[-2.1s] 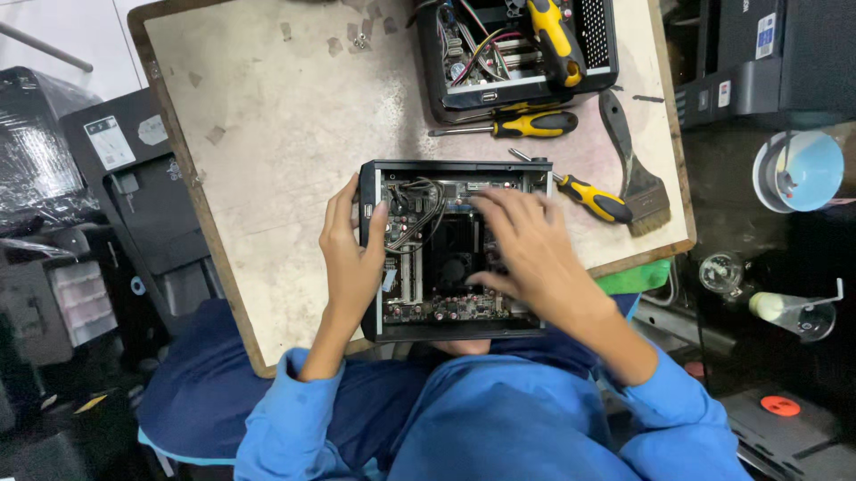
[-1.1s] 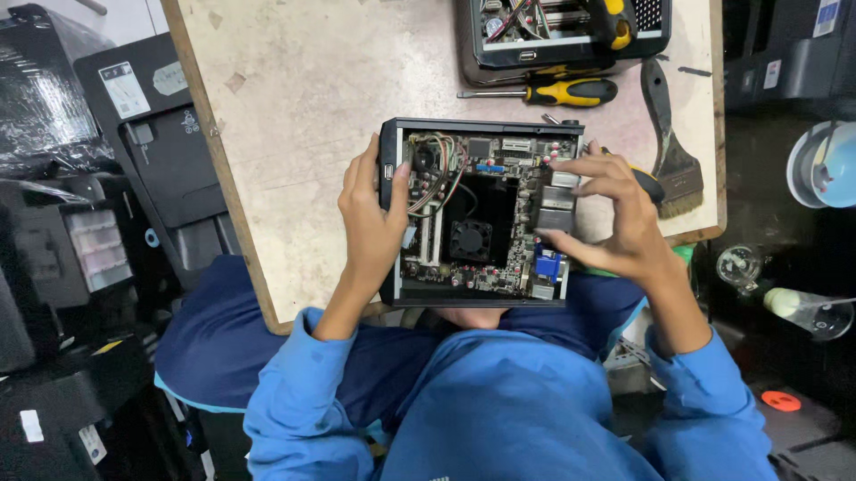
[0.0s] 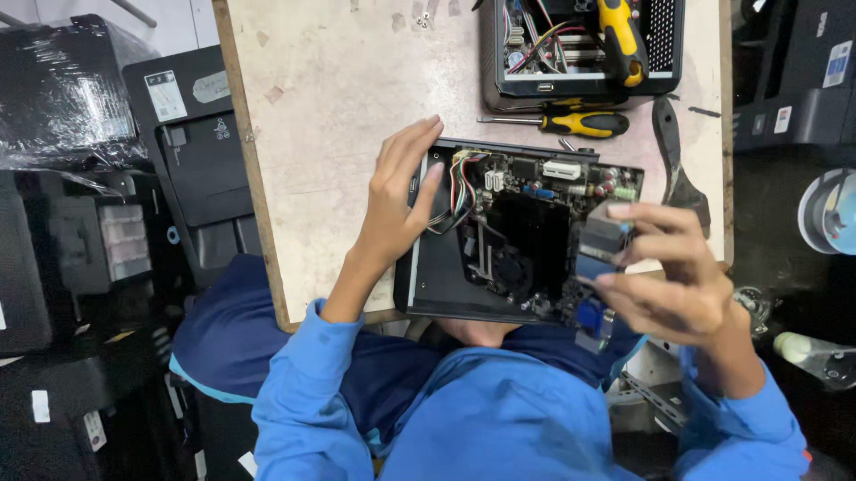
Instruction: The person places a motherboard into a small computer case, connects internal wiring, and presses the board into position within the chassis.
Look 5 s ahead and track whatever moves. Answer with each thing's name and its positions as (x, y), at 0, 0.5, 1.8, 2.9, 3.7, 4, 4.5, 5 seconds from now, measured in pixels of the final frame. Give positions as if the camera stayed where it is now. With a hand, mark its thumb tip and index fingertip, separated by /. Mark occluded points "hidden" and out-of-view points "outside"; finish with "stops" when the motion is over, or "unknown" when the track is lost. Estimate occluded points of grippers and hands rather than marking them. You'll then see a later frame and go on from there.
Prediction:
small black computer case: (492, 232) (451, 248) stops
motherboard with heatsink and fan: (538, 240) (519, 226) (475, 257) stops
left hand: (436, 166)/(441, 129) (440, 188)/(443, 167) (439, 321)/(427, 306) (435, 333)/(425, 304) (443, 341)/(424, 306) (446, 346)/(424, 308) (445, 344)/(425, 309) (440, 340)/(425, 308)
right hand: (601, 282)/(606, 278) (576, 294)/(573, 315) (535, 210)/(532, 194) (480, 356)/(495, 356) (450, 346)/(457, 332) (450, 346)/(456, 334) (450, 355)/(457, 337) (451, 353)/(459, 338)

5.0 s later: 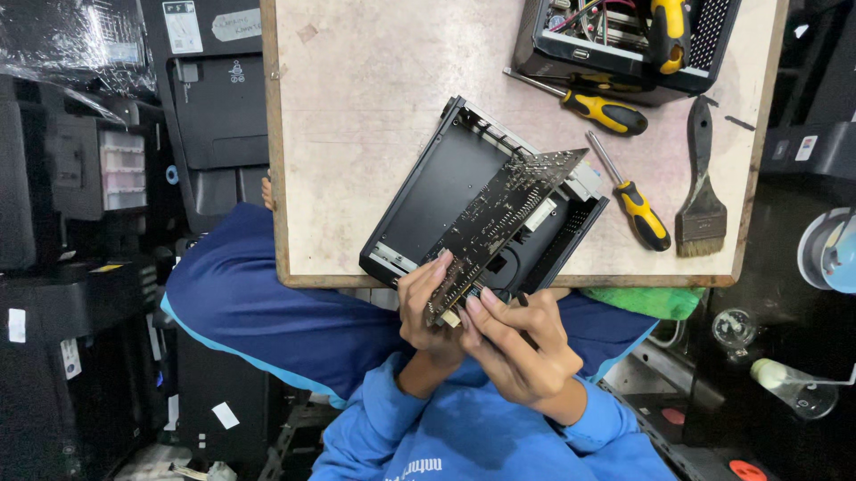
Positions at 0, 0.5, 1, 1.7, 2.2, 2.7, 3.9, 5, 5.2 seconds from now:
motherboard with heatsink and fan: (502, 227) (501, 226) (501, 225) (502, 227) (504, 230) (511, 231) (520, 233) stops
left hand: (456, 305)/(443, 273) (452, 301)/(441, 269) (454, 304)/(444, 271) (451, 298)/(444, 273) (448, 327)/(466, 282) (462, 337)/(480, 296) (474, 343)/(490, 305) stops
right hand: (463, 322)/(475, 307) (532, 337)/(564, 361) (497, 328)/(507, 331) (499, 322)/(515, 298) (501, 326)/(506, 303) (495, 349)/(510, 345) (503, 343)/(513, 337) (502, 346)/(518, 338) (519, 328)/(529, 324)

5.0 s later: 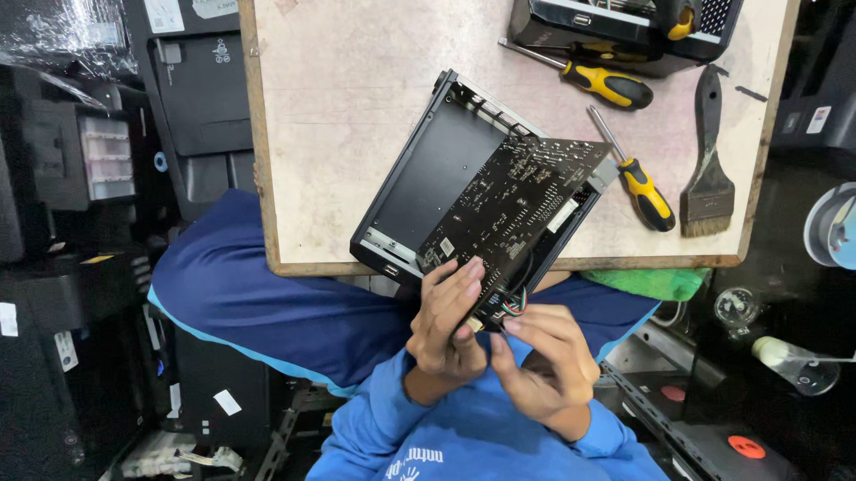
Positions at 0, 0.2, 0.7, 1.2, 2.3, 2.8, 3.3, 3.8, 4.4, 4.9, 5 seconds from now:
motherboard with heatsink and fan: (512, 215) (514, 216) (514, 215) (513, 216) (512, 219) (512, 224) (508, 223) (503, 217) (475, 202) (474, 211) (475, 212)
left hand: (462, 332)/(478, 291) (463, 329)/(479, 290) (463, 331)/(479, 291) (463, 331)/(479, 290) (460, 334)/(476, 290) (461, 333)/(478, 290) (458, 335)/(474, 285) (431, 317)/(457, 266) (425, 285)/(412, 237) (422, 286)/(406, 249) (419, 282)/(404, 248)
right hand: (498, 335)/(515, 327) (515, 317)/(526, 313) (500, 326)/(518, 318) (503, 323)/(515, 316) (489, 333)/(502, 329) (488, 324)/(500, 328) (488, 323)/(496, 318) (466, 298)/(472, 303) (438, 287)/(429, 284) (422, 281)/(412, 256) (412, 279)/(407, 253)

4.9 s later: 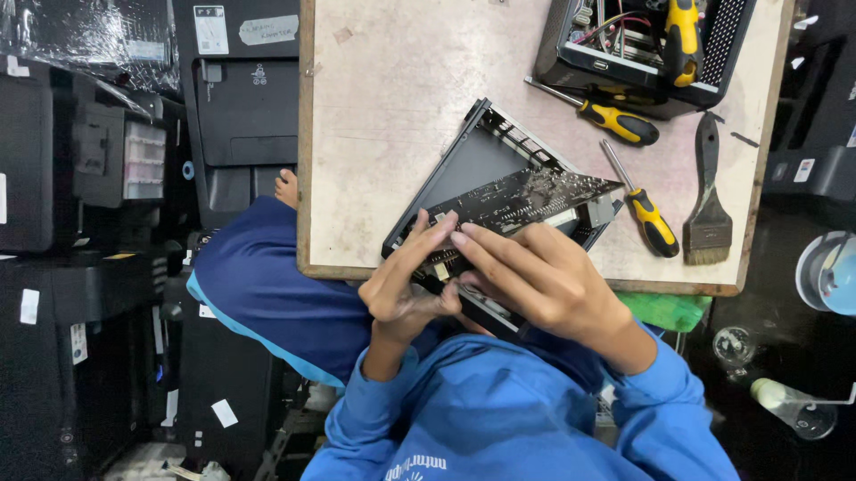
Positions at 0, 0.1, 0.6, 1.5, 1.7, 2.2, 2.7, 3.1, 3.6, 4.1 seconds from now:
motherboard with heatsink and fan: (515, 208) (516, 210) (514, 210) (518, 209) (515, 209) (517, 215) (517, 224) (502, 236) (516, 214) (524, 208)
left hand: (464, 274)/(451, 241) (462, 270)/(449, 240) (464, 269)/(451, 244) (460, 267)/(450, 234) (461, 272)/(445, 232) (457, 284)/(441, 218) (448, 300)/(446, 217) (352, 271)/(351, 218) (363, 241)/(360, 206) (373, 228)/(360, 203)
right hand: (470, 264)/(463, 242) (461, 262)/(458, 239) (458, 278)/(459, 244) (666, 213)/(641, 133) (606, 236)/(601, 158) (536, 209)/(564, 161) (541, 223)/(569, 187) (535, 229)/(578, 187) (528, 185)/(595, 170) (536, 194)/(621, 171)

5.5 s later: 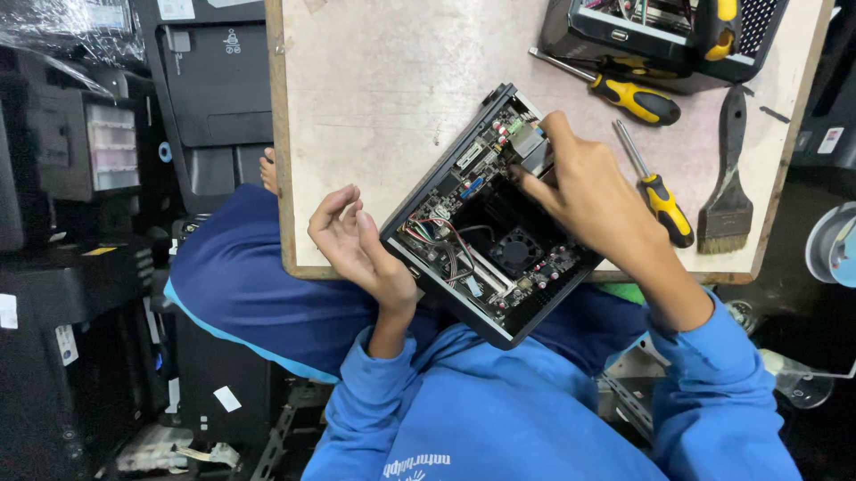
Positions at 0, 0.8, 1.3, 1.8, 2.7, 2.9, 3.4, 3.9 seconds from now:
motherboard with heatsink and fan: (498, 224) (500, 229) (501, 226) (508, 227) (501, 221) (503, 217) (508, 208) (512, 202)
left hand: (361, 211)/(341, 199) (412, 192)/(404, 178) (431, 194)/(430, 175) (425, 197)/(427, 179) (463, 190)/(452, 157) (463, 177)/(471, 138) (480, 164)/(474, 138) (487, 164)/(479, 133)
right hand: (521, 182)/(542, 143) (528, 187)/(543, 157) (518, 175)/(535, 145) (751, 212)/(755, 165) (578, 181)/(591, 153) (570, 182)/(579, 151) (566, 163)/(579, 144) (566, 156)/(580, 140)

